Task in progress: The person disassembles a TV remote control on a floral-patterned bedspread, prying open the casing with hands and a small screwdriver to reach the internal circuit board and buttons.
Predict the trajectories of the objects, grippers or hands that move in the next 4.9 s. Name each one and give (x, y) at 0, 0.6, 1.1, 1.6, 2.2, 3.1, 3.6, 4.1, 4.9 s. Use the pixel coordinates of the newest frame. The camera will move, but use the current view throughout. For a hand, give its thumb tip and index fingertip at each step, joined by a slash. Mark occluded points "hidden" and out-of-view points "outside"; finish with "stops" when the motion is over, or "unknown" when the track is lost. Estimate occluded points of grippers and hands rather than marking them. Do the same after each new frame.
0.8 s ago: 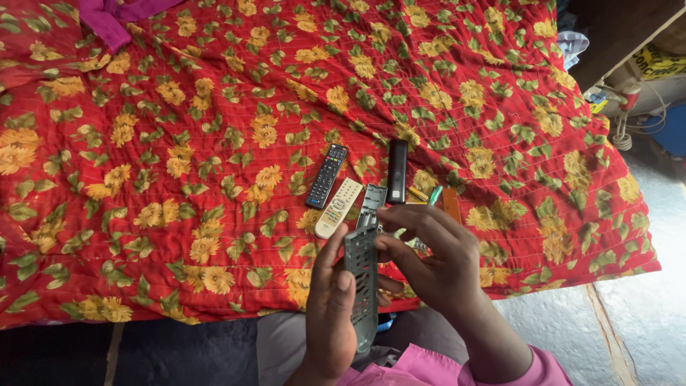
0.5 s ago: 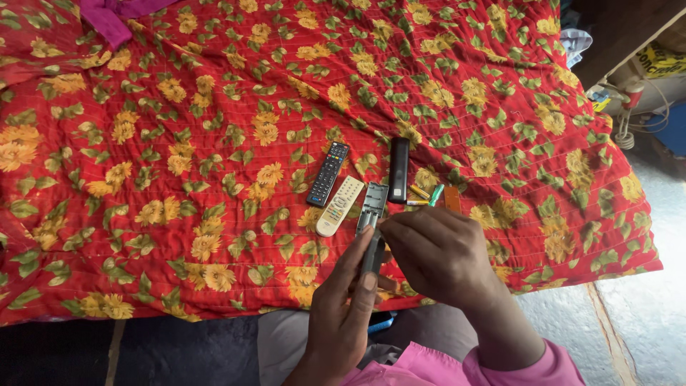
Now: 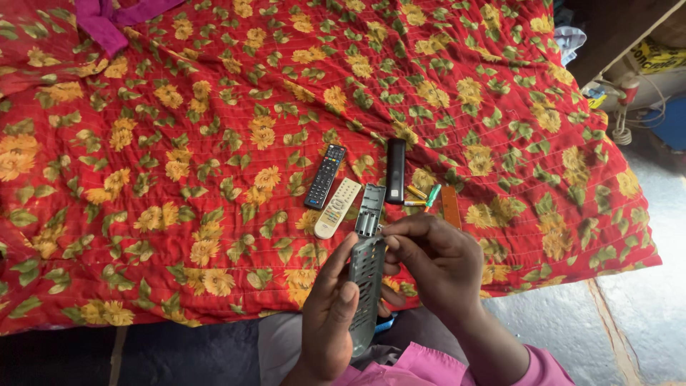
grey remote front casing with button holes: (364, 292) (361, 303) (360, 303) (362, 312) (349, 313) (369, 318) (355, 307) (372, 308) (376, 312)
left hand: (349, 287)/(352, 236) (339, 305)/(347, 247) (352, 309)/(349, 251) (348, 319)/(347, 265) (322, 309)/(326, 257) (350, 322)/(357, 270) (327, 298)/(337, 252) (350, 304)/(359, 255) (355, 300)/(367, 251)
right hand: (394, 240)/(391, 232) (391, 256)/(382, 246) (384, 261)/(374, 245) (377, 269)/(383, 260) (363, 303)/(369, 262) (384, 278)/(380, 285) (353, 301)/(355, 272) (384, 262)/(378, 270) (371, 273)/(374, 262)

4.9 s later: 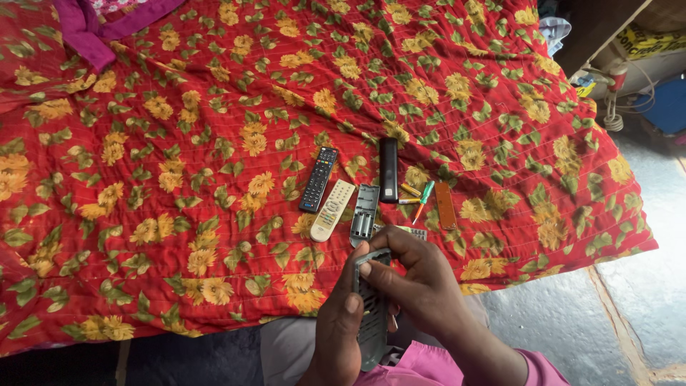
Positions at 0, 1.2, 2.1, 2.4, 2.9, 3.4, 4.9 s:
left hand: (349, 298)/(360, 249) (331, 280)/(342, 240) (350, 280)/(363, 239) (350, 279)/(367, 239) (355, 282)/(369, 241) (359, 280)/(371, 240) (353, 275)/(366, 236)
right hand: (364, 271)/(367, 259) (349, 285)/(353, 247) (378, 268)/(376, 255) (378, 264)/(372, 255) (375, 269)/(378, 259) (377, 261)/(375, 258) (372, 270)/(372, 249)

